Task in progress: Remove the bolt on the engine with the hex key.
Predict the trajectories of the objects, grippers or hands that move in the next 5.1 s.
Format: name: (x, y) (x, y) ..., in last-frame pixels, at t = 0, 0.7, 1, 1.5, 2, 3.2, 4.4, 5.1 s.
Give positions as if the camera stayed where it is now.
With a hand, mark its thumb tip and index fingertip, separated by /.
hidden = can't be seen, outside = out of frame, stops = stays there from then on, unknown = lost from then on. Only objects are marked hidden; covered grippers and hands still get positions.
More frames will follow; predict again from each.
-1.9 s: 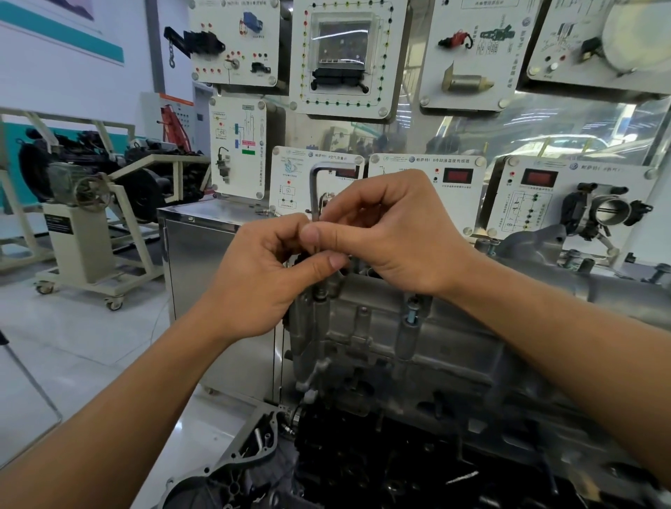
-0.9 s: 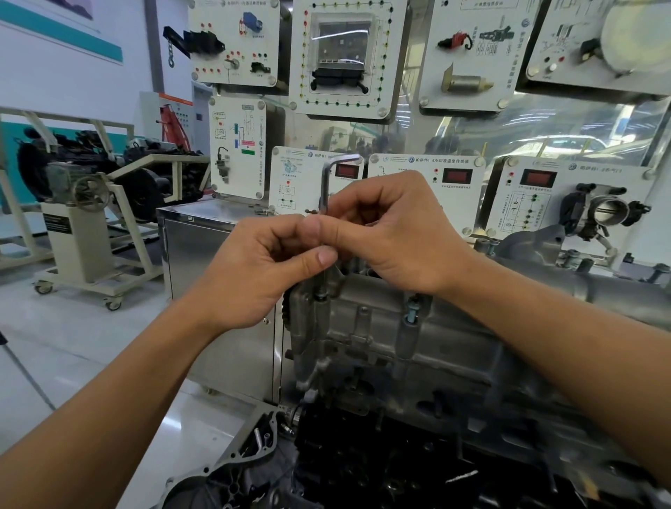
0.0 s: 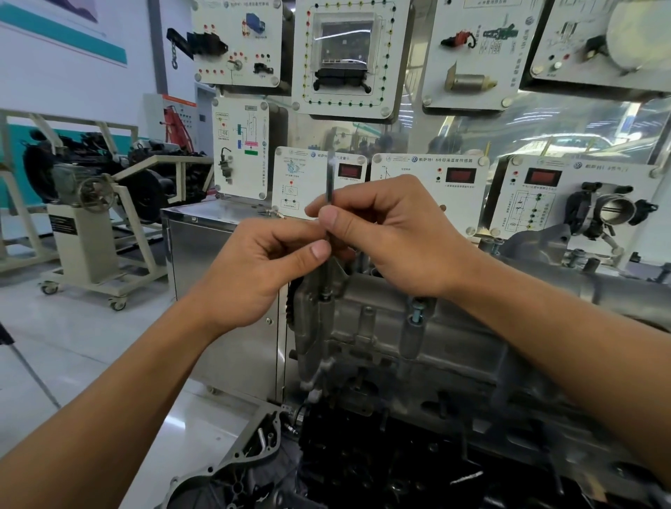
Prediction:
silver L-shaped hex key: (328, 210) (334, 210) (328, 213) (322, 209) (333, 208) (344, 212) (334, 208) (336, 202)
left hand: (327, 242)/(344, 227) (352, 250)/(328, 243) (328, 238)/(342, 236) (335, 251)/(326, 242) (347, 247)/(331, 242) (342, 252)/(335, 251) (337, 244)/(328, 248) (342, 239)/(338, 244)
right hand: (325, 210)/(315, 225) (319, 215)/(334, 228) (325, 204)/(325, 227) (313, 216)/(324, 226) (316, 217)/(339, 234) (319, 204)/(330, 225) (318, 201)/(322, 226) (322, 209)/(332, 232)

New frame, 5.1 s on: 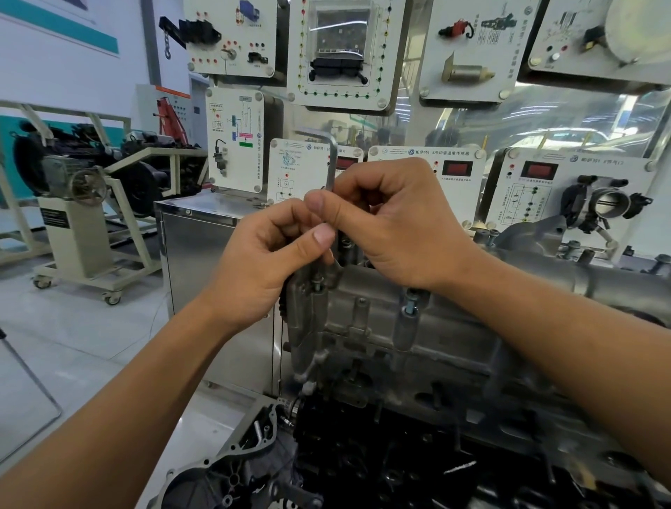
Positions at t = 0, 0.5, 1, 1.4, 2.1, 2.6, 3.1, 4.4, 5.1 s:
left hand: (336, 228)/(332, 234) (332, 235)/(325, 242) (337, 244)/(322, 239) (316, 227)/(332, 231) (341, 247)/(325, 234) (326, 224)/(341, 229) (335, 246)/(319, 238) (341, 245)/(320, 251) (341, 239)/(318, 251)
right hand: (315, 197)/(326, 221) (314, 189)/(316, 218) (306, 205)/(327, 216) (318, 195)/(327, 226) (308, 203)/(327, 230) (314, 194)/(308, 226) (301, 202)/(301, 215) (310, 197)/(317, 223) (311, 184)/(310, 213)

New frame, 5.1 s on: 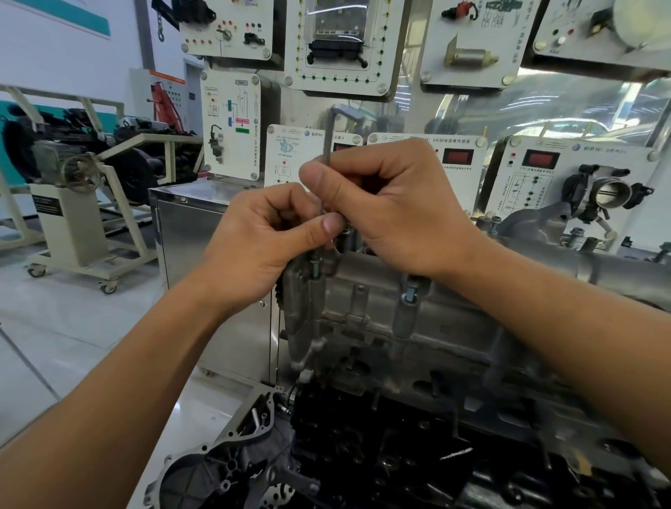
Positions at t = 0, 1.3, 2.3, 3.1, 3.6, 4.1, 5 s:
left hand: (341, 223)/(317, 236) (340, 224)/(320, 228) (340, 221)/(323, 225) (345, 222)/(326, 231) (318, 210)/(335, 219) (337, 224)/(321, 230) (324, 211)/(335, 223)
right hand: (309, 163)/(309, 195) (309, 179)/(317, 192) (307, 181)/(309, 185) (305, 174)/(313, 189) (318, 170)/(322, 209) (306, 175)/(319, 190) (321, 165)/(322, 198)

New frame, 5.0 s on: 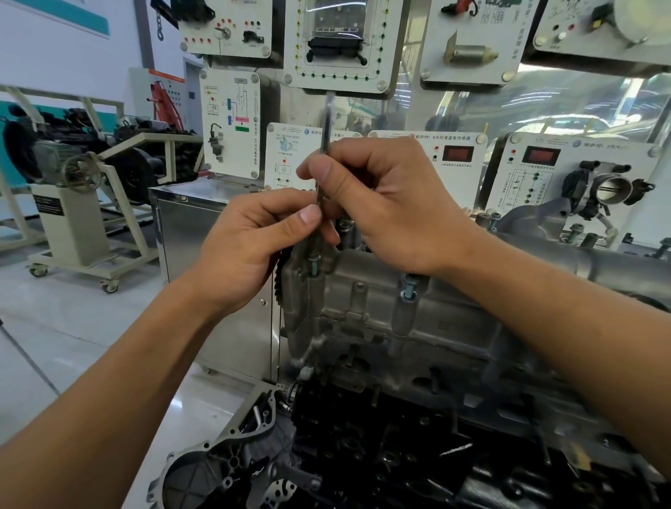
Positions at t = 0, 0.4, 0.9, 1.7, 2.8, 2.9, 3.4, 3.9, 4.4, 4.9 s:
silver L-shaped hex key: (323, 168) (332, 167) (334, 171) (354, 158) (653, 72) outside outside outside outside outside
left hand: (323, 208)/(334, 220) (341, 219)/(319, 224) (318, 227)/(339, 204) (321, 266)/(332, 225) (419, 280)/(436, 256) (422, 282)/(442, 262) (575, 304)/(549, 291) outside/(664, 299) outside outside
right hand: (320, 161)/(321, 195) (309, 164)/(320, 195) (327, 163)/(318, 192) (341, 151)/(341, 189) (549, 123)/(521, 147) (559, 125)/(537, 146) (604, 145)/(569, 183) (669, 131)/(633, 172) outside outside

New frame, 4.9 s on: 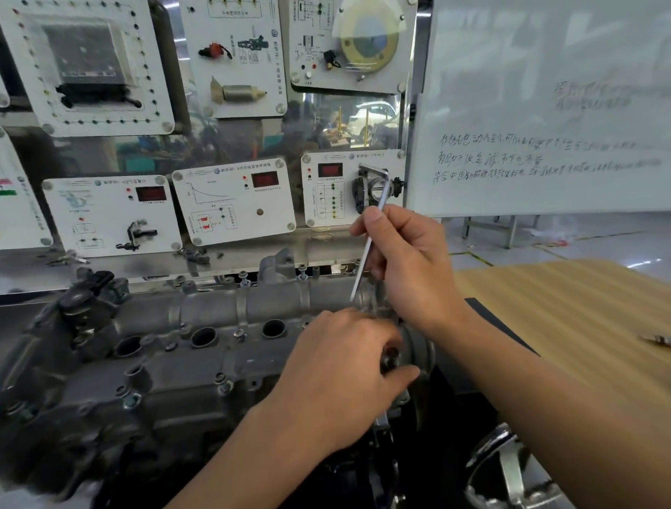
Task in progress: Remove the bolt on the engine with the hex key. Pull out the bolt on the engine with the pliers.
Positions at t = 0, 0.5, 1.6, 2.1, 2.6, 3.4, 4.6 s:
silver L-shaped hex key: (372, 233) (441, 238) outside outside hidden hidden hidden
red and black pliers: hidden outside outside outside (248, 186) (97, 235) (73, 264)
left hand: (427, 357)/(405, 339) (425, 355)/(415, 334) outside outside/(647, 225) (300, 164)/(286, 183) (166, 220)/(160, 218) (146, 242)/(84, 248)
right hand: (369, 207)/(354, 237) (414, 216)/(398, 248) outside outside (309, 143)/(223, 67) (105, 133)/(111, 145) (29, 158)/(125, 167)

